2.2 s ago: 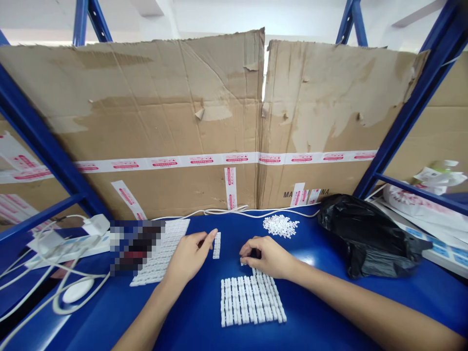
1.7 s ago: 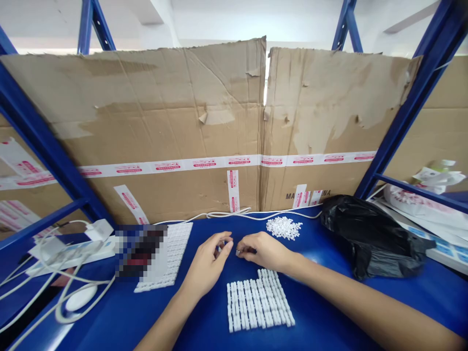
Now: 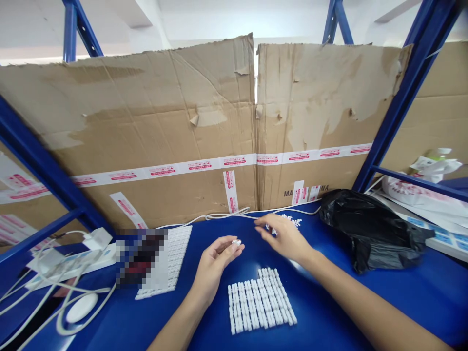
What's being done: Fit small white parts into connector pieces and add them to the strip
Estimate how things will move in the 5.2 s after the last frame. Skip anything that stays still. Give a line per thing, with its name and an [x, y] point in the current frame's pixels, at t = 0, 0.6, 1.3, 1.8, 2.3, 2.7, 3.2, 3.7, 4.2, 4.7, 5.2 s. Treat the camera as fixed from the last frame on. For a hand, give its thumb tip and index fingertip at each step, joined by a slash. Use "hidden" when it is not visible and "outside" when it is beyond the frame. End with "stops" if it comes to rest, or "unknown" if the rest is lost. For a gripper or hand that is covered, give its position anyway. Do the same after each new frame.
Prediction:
white connector piece: [236, 243] [239, 250] [221, 243] [215, 269] [219, 268] stops
white connector piece: hidden hidden hidden [261, 271] [261, 271] [261, 271] [261, 271] [261, 271] [257, 252] [254, 235] [251, 238]
left hand: [239, 245]/[237, 238] [240, 250]/[238, 240] [225, 249]/[220, 248] [217, 278]/[209, 272] [219, 275]/[213, 267] [220, 271]/[212, 266] [228, 249]/[218, 258] [230, 250]/[221, 259] [231, 250]/[223, 260] [256, 234]/[256, 231] [251, 241]/[248, 236]
right hand: [261, 230]/[256, 227] [249, 252]/[242, 256] [279, 220]/[278, 224] [270, 224]/[271, 228] [271, 225]/[271, 230] [283, 227]/[279, 226] [289, 240]/[278, 240] [273, 238]/[271, 238] [253, 254]/[252, 249] [255, 240]/[251, 231] [253, 241]/[249, 236]

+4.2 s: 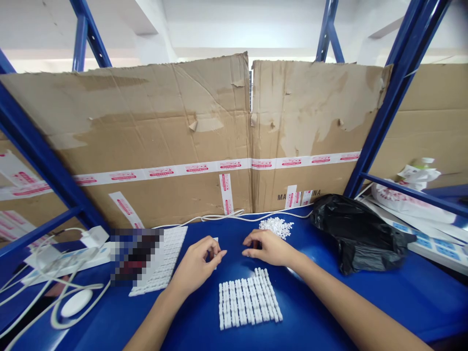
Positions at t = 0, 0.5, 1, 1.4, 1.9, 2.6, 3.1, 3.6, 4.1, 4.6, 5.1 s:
white connector piece: [248, 253] [246, 236] [243, 239] [239, 241] [236, 243] [239, 246] [223, 236] [210, 281] [213, 281] [214, 273] [215, 257]
left hand: [224, 250]/[215, 259] [248, 235]/[248, 232] [242, 241]/[240, 237] [237, 241]/[238, 239] [240, 249]/[237, 240] [238, 250]/[241, 248] [228, 240]/[225, 234] [213, 281]/[210, 281] [215, 288]/[212, 269] [215, 276]/[212, 263] [216, 259]/[213, 250]
right hand: [245, 254]/[244, 249] [247, 240]/[243, 232] [245, 241]/[240, 236] [249, 233]/[245, 233] [247, 236]/[245, 233] [242, 248]/[236, 245] [264, 227]/[262, 225] [262, 226]/[261, 227] [259, 229]/[258, 230] [259, 230]/[258, 232] [258, 261]/[257, 256]

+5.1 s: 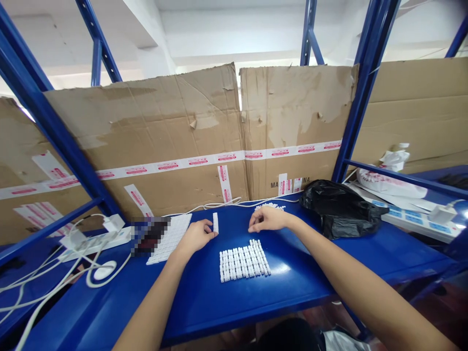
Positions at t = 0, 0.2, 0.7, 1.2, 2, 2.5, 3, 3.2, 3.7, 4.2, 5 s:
white connector piece: [251, 242] [249, 241] [241, 222] [235, 217] [233, 209] [238, 218] [237, 215] [239, 222] [212, 237] [215, 238] [216, 235]
left hand: [217, 234]/[214, 228] [216, 230]/[211, 220] [238, 220]/[242, 214] [235, 220]/[239, 214] [232, 212]/[233, 207] [236, 216]/[238, 215] [237, 219]/[239, 216] [239, 225]/[241, 219] [215, 236]/[212, 237] [217, 240]/[211, 226] [217, 235]/[214, 222]
right hand: [250, 231]/[251, 229] [250, 244]/[249, 236] [241, 225]/[242, 224] [237, 217]/[235, 216] [250, 206]/[247, 203] [241, 216]/[234, 214] [242, 214]/[235, 213] [257, 201]/[253, 201] [258, 208]/[259, 209] [253, 213]/[254, 214] [258, 245]/[255, 239]

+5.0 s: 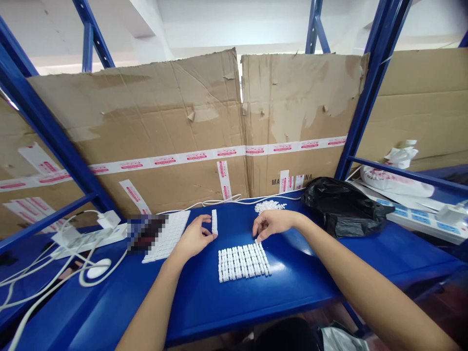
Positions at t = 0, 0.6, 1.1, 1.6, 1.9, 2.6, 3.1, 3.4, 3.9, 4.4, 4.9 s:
white connector piece: [257, 240] [239, 222] [229, 219] [228, 221] [229, 220] [222, 218] [213, 239] stops
white connector piece: hidden hidden hidden hidden hidden hidden hidden hidden hidden [239, 227] [228, 221]
left hand: [216, 234]/[212, 220] [230, 222]/[232, 217] [228, 221]/[228, 215] [230, 224]/[229, 219] [233, 224]/[229, 214] [227, 222]/[225, 216] [216, 241]/[212, 241] [216, 243]/[210, 233] [218, 234]/[209, 229] [212, 218]/[207, 223] [228, 221]/[229, 216]
right hand: [258, 244]/[255, 238] [241, 226]/[235, 222] [232, 222]/[227, 219] [257, 200]/[253, 199] [248, 207]/[249, 212] [246, 211]/[247, 216] [256, 203]/[260, 204] [254, 205]/[257, 205] [233, 238]/[224, 239] [239, 229]/[236, 224] [231, 223]/[227, 216]

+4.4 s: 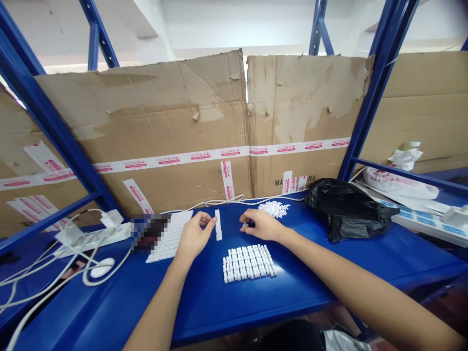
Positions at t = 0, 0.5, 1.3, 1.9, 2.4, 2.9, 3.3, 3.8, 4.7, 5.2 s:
white connector piece: [244, 227] [233, 221] [233, 224] [233, 221] [236, 223] [224, 234] [220, 248] [220, 243] stops
white connector piece: hidden hidden hidden hidden hidden hidden hidden hidden [232, 245] [237, 221]
left hand: [216, 218]/[212, 223] [233, 221]/[233, 216] [232, 222]/[232, 221] [236, 224]/[230, 214] [235, 227]/[232, 222] [226, 236]/[222, 230] [222, 249]/[212, 242] [222, 244]/[211, 239] [218, 225]/[208, 232] [233, 225]/[233, 222]
right hand: [243, 229]/[240, 224] [236, 223]/[232, 216] [240, 217]/[235, 218] [245, 213]/[246, 220] [241, 222]/[243, 229] [268, 201]/[271, 207] [262, 206]/[264, 211] [244, 228]/[242, 229] [235, 240]/[229, 243] [239, 225]/[235, 222]

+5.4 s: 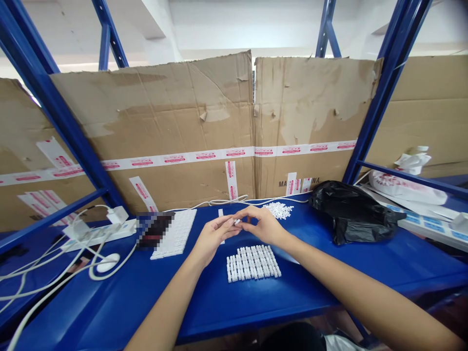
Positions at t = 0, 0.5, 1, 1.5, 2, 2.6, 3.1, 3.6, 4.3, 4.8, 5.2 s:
white connector piece: [237, 222] [234, 219] [235, 221] [234, 220] [237, 223] [228, 222] [221, 246] [223, 247] hidden hidden hidden
left hand: [237, 221]/[239, 217] [234, 221]/[232, 218] [234, 222]/[232, 219] [236, 223]/[230, 216] [237, 226]/[236, 220] [230, 224]/[227, 219] [222, 248]/[216, 245] [226, 248]/[217, 239] [227, 226]/[222, 230] [222, 217]/[224, 225] [234, 224]/[235, 228]
right hand: [239, 225]/[235, 220] [239, 221]/[235, 217] [242, 221]/[238, 224] [263, 206]/[264, 209] [241, 222]/[242, 230] [266, 206]/[269, 211] [257, 212]/[261, 216] [249, 221]/[250, 223] [242, 249]/[242, 244] [239, 245]/[238, 238] [243, 244]/[240, 243]

